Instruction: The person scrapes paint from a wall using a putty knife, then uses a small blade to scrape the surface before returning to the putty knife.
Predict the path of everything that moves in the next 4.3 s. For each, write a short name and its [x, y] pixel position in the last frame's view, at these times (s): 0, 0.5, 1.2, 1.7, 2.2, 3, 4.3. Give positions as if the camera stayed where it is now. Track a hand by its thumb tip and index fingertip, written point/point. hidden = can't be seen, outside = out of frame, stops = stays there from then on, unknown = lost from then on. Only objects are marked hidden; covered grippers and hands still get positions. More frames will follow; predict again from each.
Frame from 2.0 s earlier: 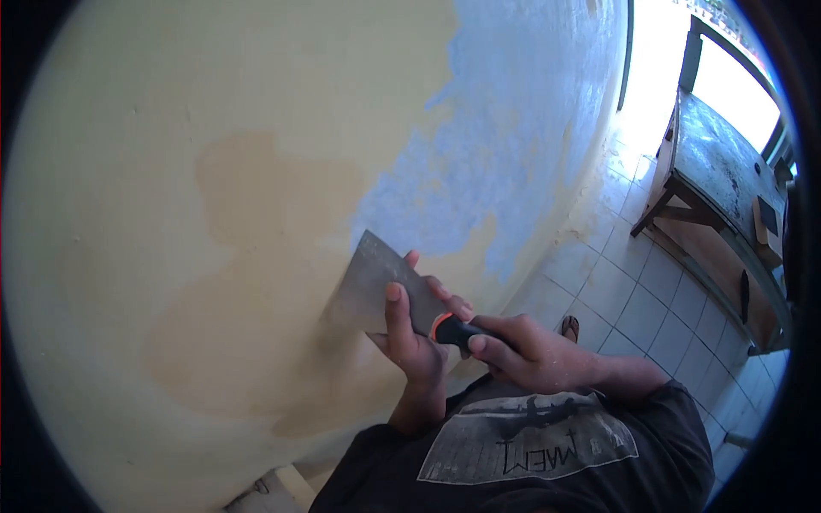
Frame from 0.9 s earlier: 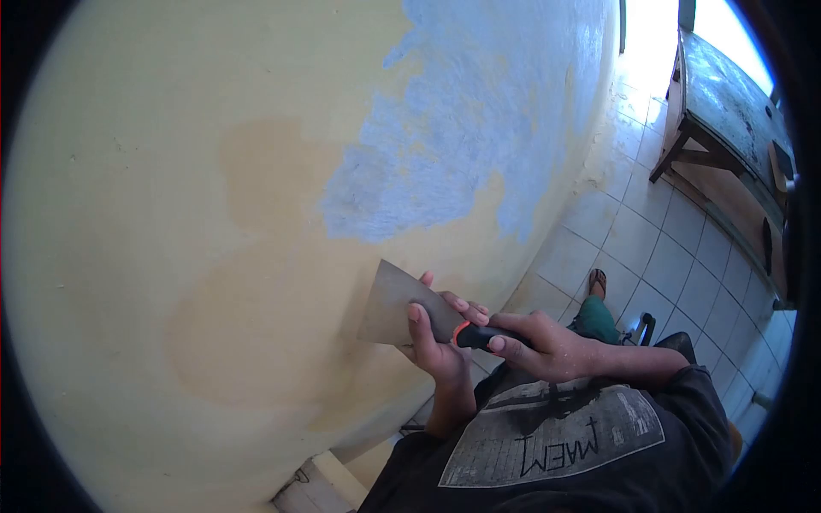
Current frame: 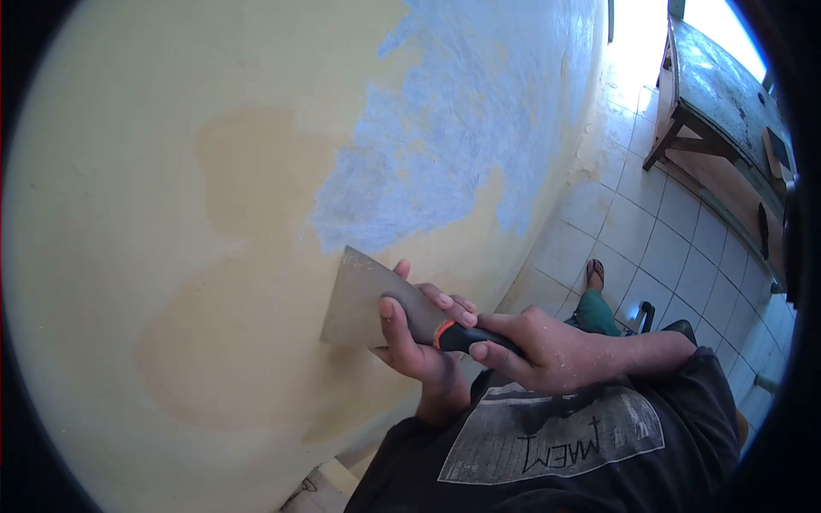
putty knife with black and orange handle: [414, 317] [407, 320] [379, 323] [385, 321] [406, 326] [398, 323] [398, 324]
left hand: [377, 308]/[396, 264] [360, 314]/[383, 267] [333, 320]/[351, 271] [340, 316]/[360, 268] [369, 313]/[389, 274] [360, 309]/[383, 272] [350, 314]/[372, 272]

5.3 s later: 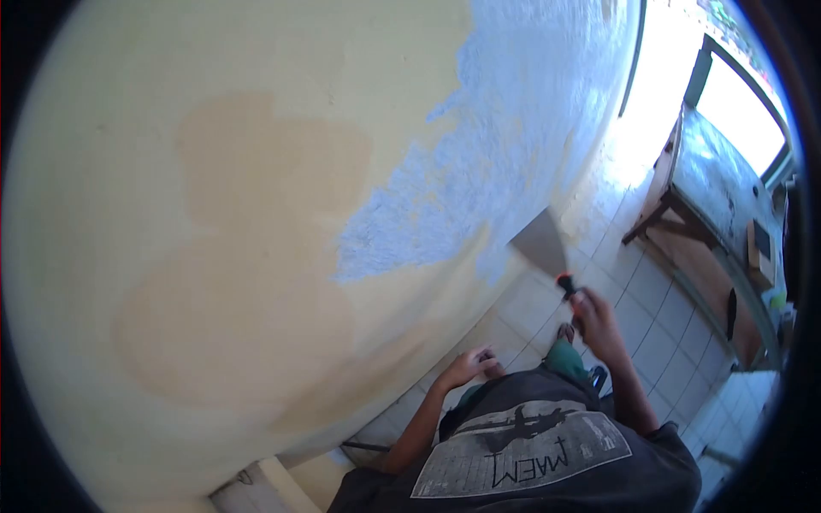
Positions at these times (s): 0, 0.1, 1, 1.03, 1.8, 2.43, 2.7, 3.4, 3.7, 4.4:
putty knife with black and orange handle: [557, 265] [604, 209] hidden hidden [623, 261] [585, 281] [629, 228] [717, 274] [728, 295] [753, 351]
left hand: [496, 362]/[493, 343] [484, 365]/[477, 357] [537, 373]/[521, 375] [536, 370]/[521, 373] [537, 290]/[531, 291] [546, 347]/[544, 348] [590, 299]/[586, 301] [642, 277]/[635, 279] [678, 321]/[670, 320] [721, 356]/[715, 355]
right hand: [577, 296]/[570, 308] [615, 243]/[610, 236] [660, 328]/[660, 325] [664, 335]/[664, 333] [622, 268]/[627, 276] [593, 283]/[588, 283] [637, 239]/[634, 240] [716, 270]/[715, 272] [724, 294]/[725, 296] [754, 356]/[753, 361]

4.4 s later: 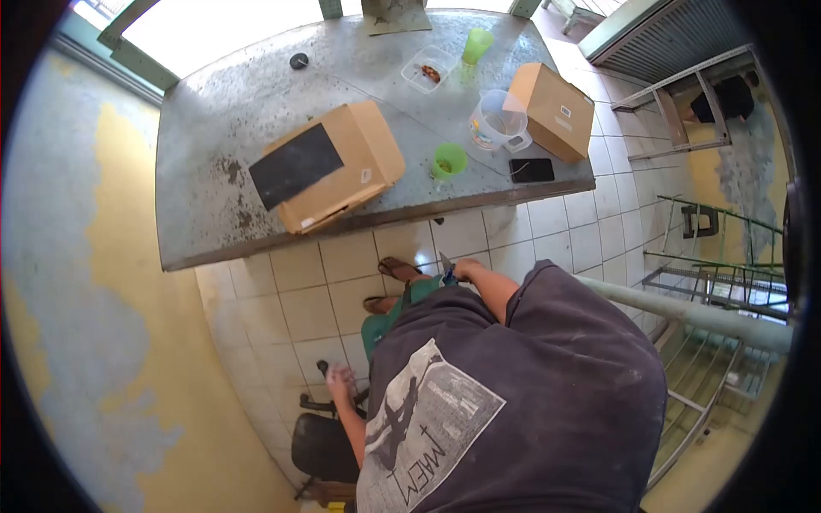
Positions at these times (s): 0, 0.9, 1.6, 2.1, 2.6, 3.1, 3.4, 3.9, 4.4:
putty knife with black and orange handle: [448, 268] [453, 287] hidden hidden hidden [196, 427] [184, 462] [161, 478] [155, 495]
left hand: [338, 369]/[339, 362] [467, 408]/[463, 403] [350, 402]/[356, 380] outside unknown
right hand: [454, 277]/[461, 277] [461, 291]/[460, 285] [378, 300]/[389, 289] [311, 317]/[319, 304] [263, 323]/[270, 311] [217, 402]/[214, 400] [177, 461]/[181, 457] [140, 464]/[135, 462] [161, 492]/[151, 491]

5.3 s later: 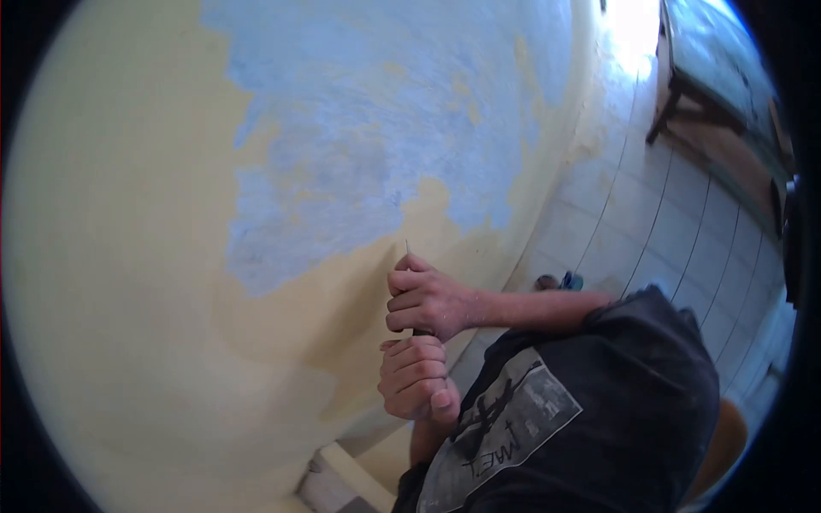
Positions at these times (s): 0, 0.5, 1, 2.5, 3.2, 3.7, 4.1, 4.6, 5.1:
putty knife with black and orange handle: [416, 305] [400, 296] [396, 300] [411, 291] [422, 278] [416, 294] [421, 275] [422, 290] [417, 275]
left hand: [440, 389]/[437, 382] [431, 383]/[424, 373] [437, 377]/[426, 374] [460, 358]/[447, 360] [473, 336]/[458, 343] [472, 351]/[460, 357] [465, 328]/[452, 337] [478, 352]/[459, 360] [464, 335]/[452, 343]
right hand: [397, 337]/[410, 322] [377, 326]/[394, 316] [376, 330]/[401, 320] [397, 312]/[406, 305] [398, 304]/[418, 298] [408, 321]/[410, 310] [405, 307]/[412, 297] [411, 322]/[415, 310] [394, 301]/[417, 296]

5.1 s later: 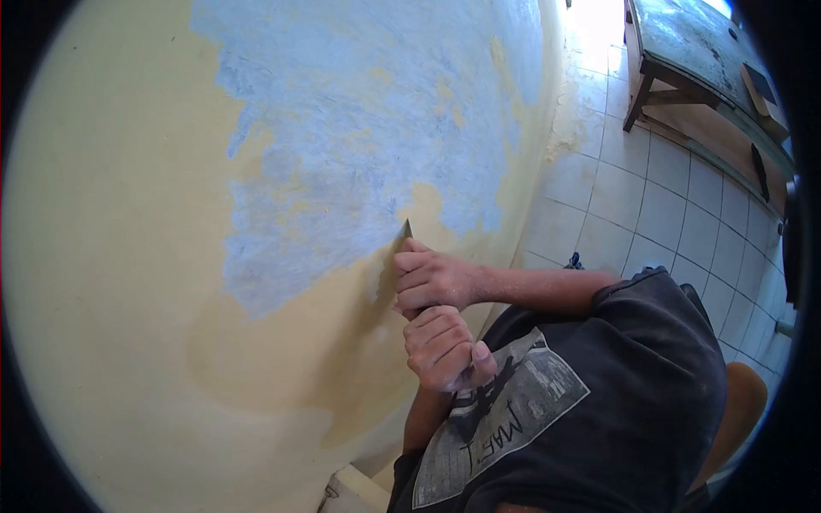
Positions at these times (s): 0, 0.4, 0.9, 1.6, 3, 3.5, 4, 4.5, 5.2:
putty knife with black and orange handle: [422, 287] [422, 311] [420, 290] [421, 285] [424, 290] stops
left hand: [478, 340]/[465, 350] [490, 376]/[470, 379] [480, 353]/[462, 360] [495, 349]/[469, 353] [501, 343]/[476, 355] [504, 335]/[479, 345] [501, 330]/[478, 344] [516, 345]/[487, 352] [499, 341]/[479, 353]
right hand: [401, 316]/[423, 309] [402, 338]/[423, 330] [399, 325]/[423, 315] [418, 325]/[413, 310] [421, 337]/[426, 315] [422, 326]/[428, 306] [419, 327]/[427, 306] [421, 318]/[429, 298] [416, 326]/[431, 306]

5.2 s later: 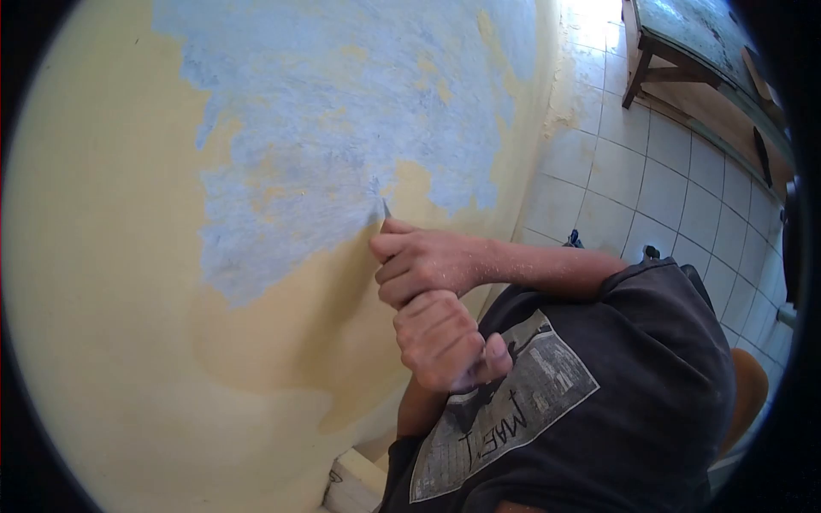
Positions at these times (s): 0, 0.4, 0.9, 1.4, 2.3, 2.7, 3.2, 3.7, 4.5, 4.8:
putty knife with black and orange handle: [412, 269] [409, 260] [410, 259] [408, 260] [402, 270] [403, 274] [456, 317] [534, 336] [510, 285] [510, 245]
left hand: [485, 328]/[466, 340] [480, 318]/[461, 333] [474, 319]/[459, 330] [477, 321]/[462, 330] [475, 334]/[457, 341] [488, 326]/[465, 344] [529, 343]/[506, 356] [560, 446]/[549, 434] [463, 338]/[481, 328] [468, 264]/[482, 230]
right hand: [402, 311]/[417, 290] [407, 307]/[412, 285] [403, 302]/[415, 284] [401, 298]/[415, 280] [399, 311]/[409, 291] [401, 314]/[412, 294] [498, 292]/[491, 259] [546, 321]/[537, 335] [521, 298]/[518, 299] [535, 252]/[533, 260]

